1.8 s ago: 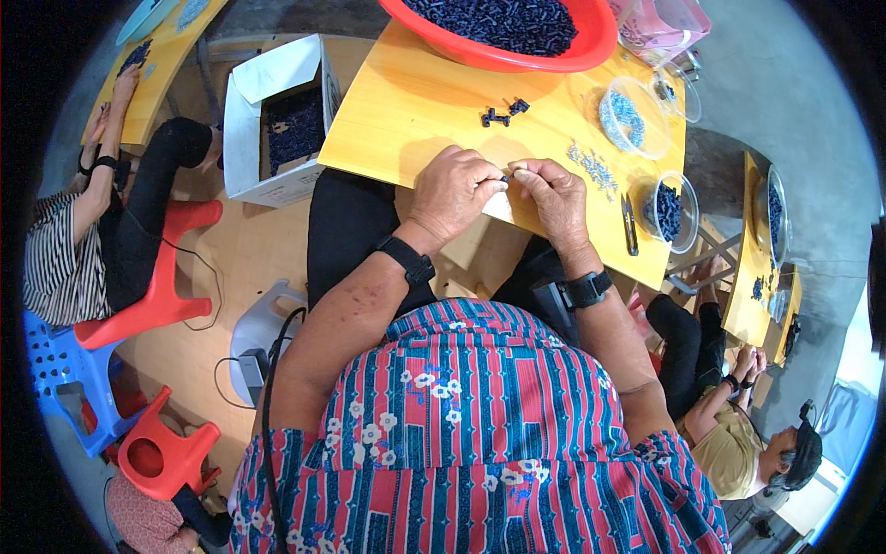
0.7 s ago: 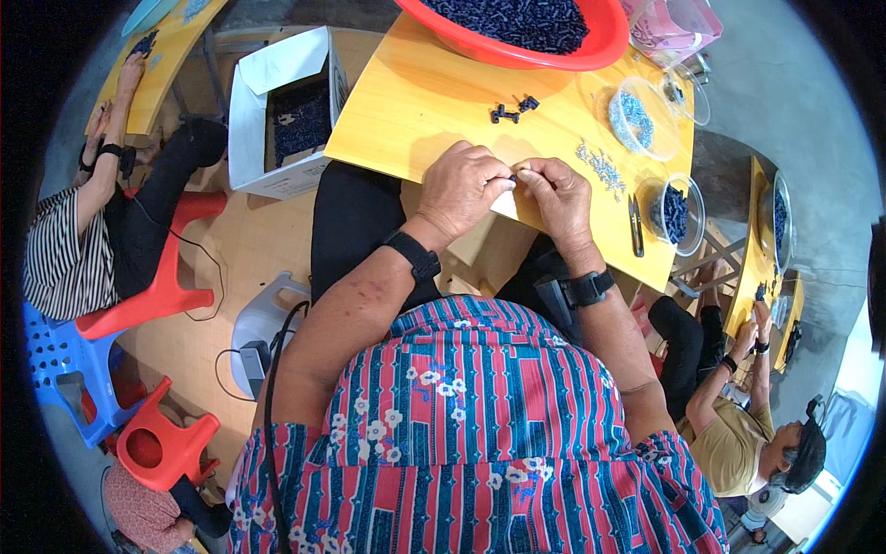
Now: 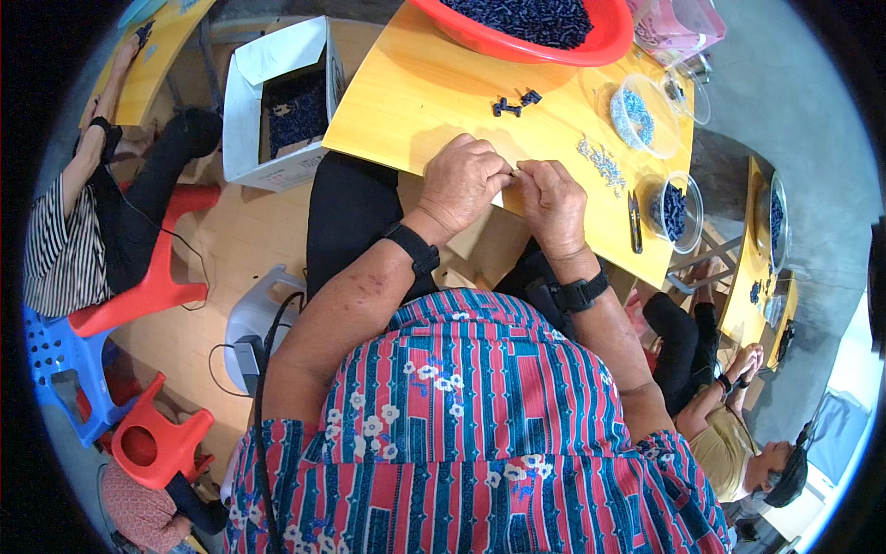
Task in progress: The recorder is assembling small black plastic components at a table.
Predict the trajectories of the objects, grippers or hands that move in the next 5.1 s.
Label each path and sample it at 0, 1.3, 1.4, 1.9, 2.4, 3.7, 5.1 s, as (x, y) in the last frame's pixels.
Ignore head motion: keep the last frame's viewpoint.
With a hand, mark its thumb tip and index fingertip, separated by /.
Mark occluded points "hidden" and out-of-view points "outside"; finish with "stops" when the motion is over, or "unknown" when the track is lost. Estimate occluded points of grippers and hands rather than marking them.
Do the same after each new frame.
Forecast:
left hand: (502, 179)/(501, 173) (507, 181)/(500, 174) (506, 182)/(499, 174) (507, 180)/(500, 173) (507, 181)/(499, 173) (509, 198)/(505, 189) (507, 212)/(503, 196)
right hand: (518, 176)/(523, 171) (520, 181)/(520, 173) (521, 179)/(520, 172) (523, 177)/(521, 170) (521, 173)/(518, 170) (497, 155)/(489, 139) (454, 220)/(456, 159)

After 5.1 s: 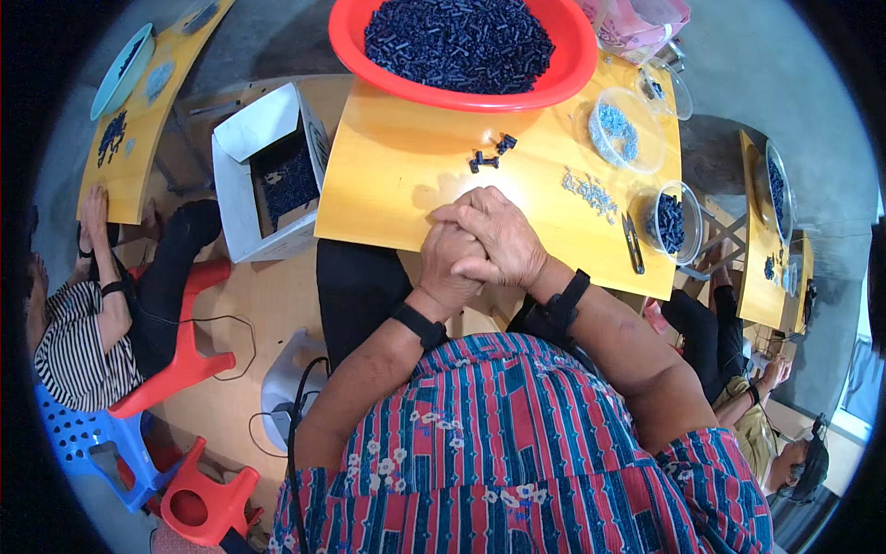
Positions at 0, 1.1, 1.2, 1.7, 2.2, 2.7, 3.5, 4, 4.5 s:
small dark blue plastic component: hidden (493, 223) (494, 232) (644, 191) hidden hidden hidden hidden hidden
small dark blue plastic component: (496, 162) (496, 162) (496, 162) (496, 162) (496, 162) (496, 164) (499, 210) (494, 222) (494, 224)
small black plastic insert: hidden hidden hidden hidden hidden (494, 169) (545, 207) stops
left hand: (501, 255)/(495, 239) (487, 228)/(495, 227) (491, 233)/(496, 232) (474, 238)/(482, 223) (477, 232)/(482, 224) (486, 250)/(489, 245) (485, 229)/(481, 209) (484, 221)/(478, 215) (479, 224)/(475, 215)
right hand: (448, 280)/(441, 214) (491, 240)/(492, 214) (491, 244)/(495, 216) (635, 199)/(646, 191) (570, 191)/(568, 178) (494, 168)/(489, 157) (498, 208)/(500, 200) (493, 222)/(495, 210) (491, 220)/(491, 209)

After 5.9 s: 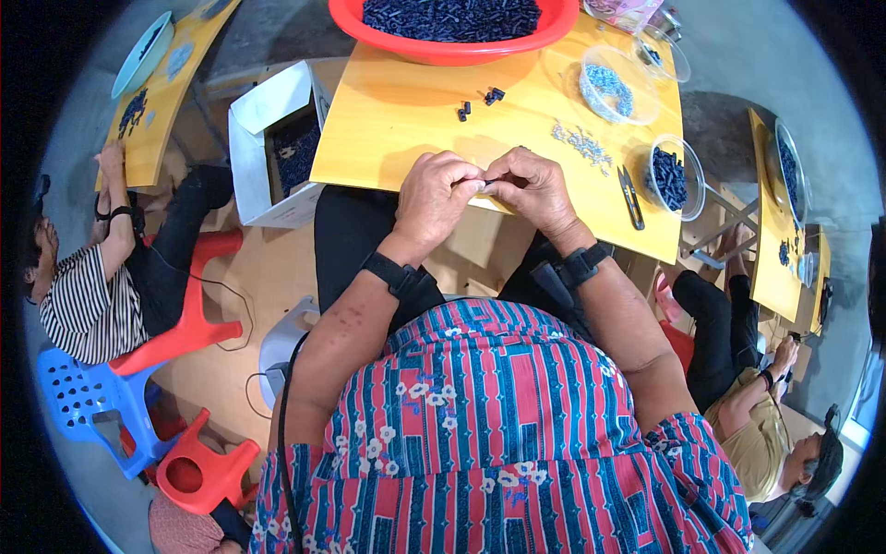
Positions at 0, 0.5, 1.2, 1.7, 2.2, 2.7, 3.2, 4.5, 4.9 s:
right hand: (485, 190)/(486, 177) (483, 191)/(486, 177) (490, 179)/(490, 174) (486, 185)/(484, 180) (566, 158)/(566, 155) (569, 155)/(569, 163) (562, 164)/(562, 168) (507, 185)/(506, 174) (504, 183)/(507, 173)

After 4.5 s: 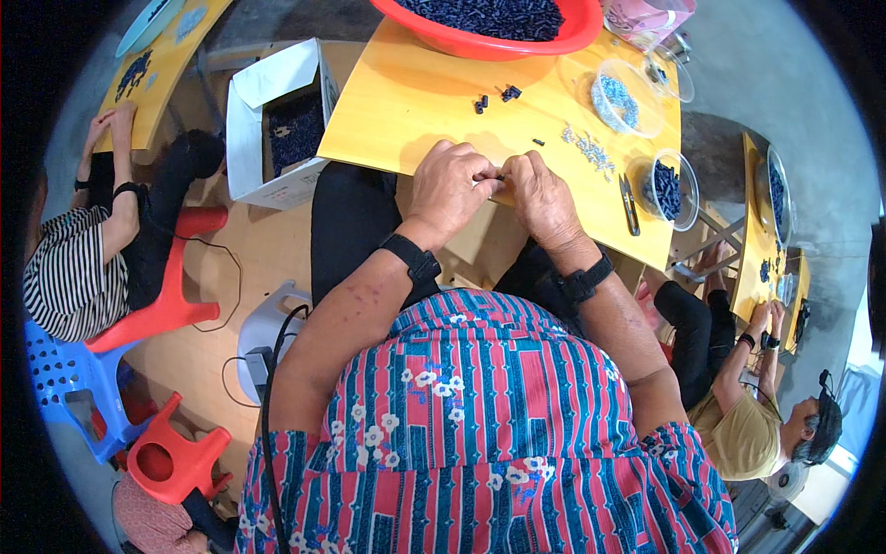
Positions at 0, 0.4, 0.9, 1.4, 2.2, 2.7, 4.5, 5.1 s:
small black plastic insert: (539, 141) (539, 141) (539, 141) (539, 141) (539, 141) (539, 141) (530, 155) (508, 175)
right hand: (511, 182)/(511, 171) (509, 180)/(513, 171) (507, 179)/(512, 168) (505, 180)/(503, 176) (505, 182)/(502, 174) (505, 182)/(502, 175) (529, 160)/(529, 153) (513, 177)/(516, 167)

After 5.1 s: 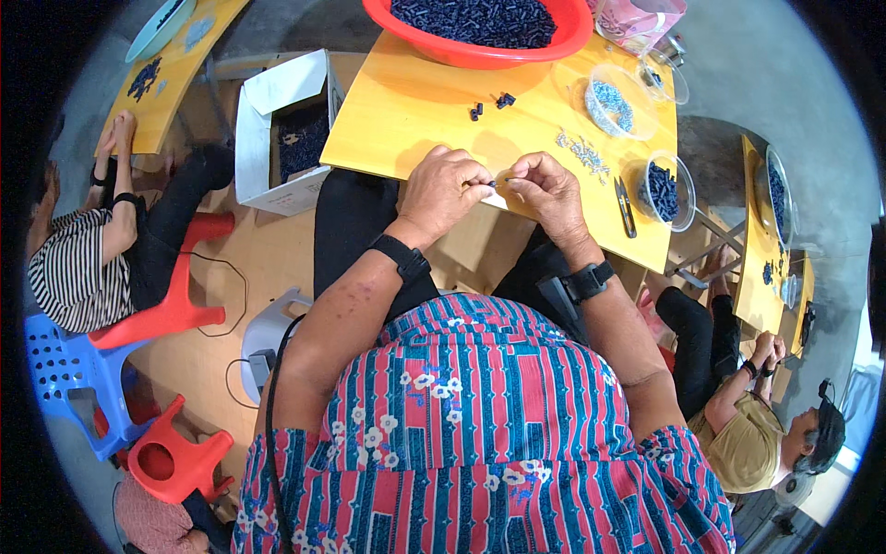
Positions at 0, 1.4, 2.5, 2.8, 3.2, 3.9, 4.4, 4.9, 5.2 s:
right hand: (511, 184)/(513, 174) (507, 190)/(507, 175) (510, 186)/(512, 167) (505, 188)/(504, 170) (503, 190)/(503, 174) (498, 193)/(495, 177) (497, 189)/(492, 180) (501, 185)/(498, 172) (501, 184)/(499, 165)

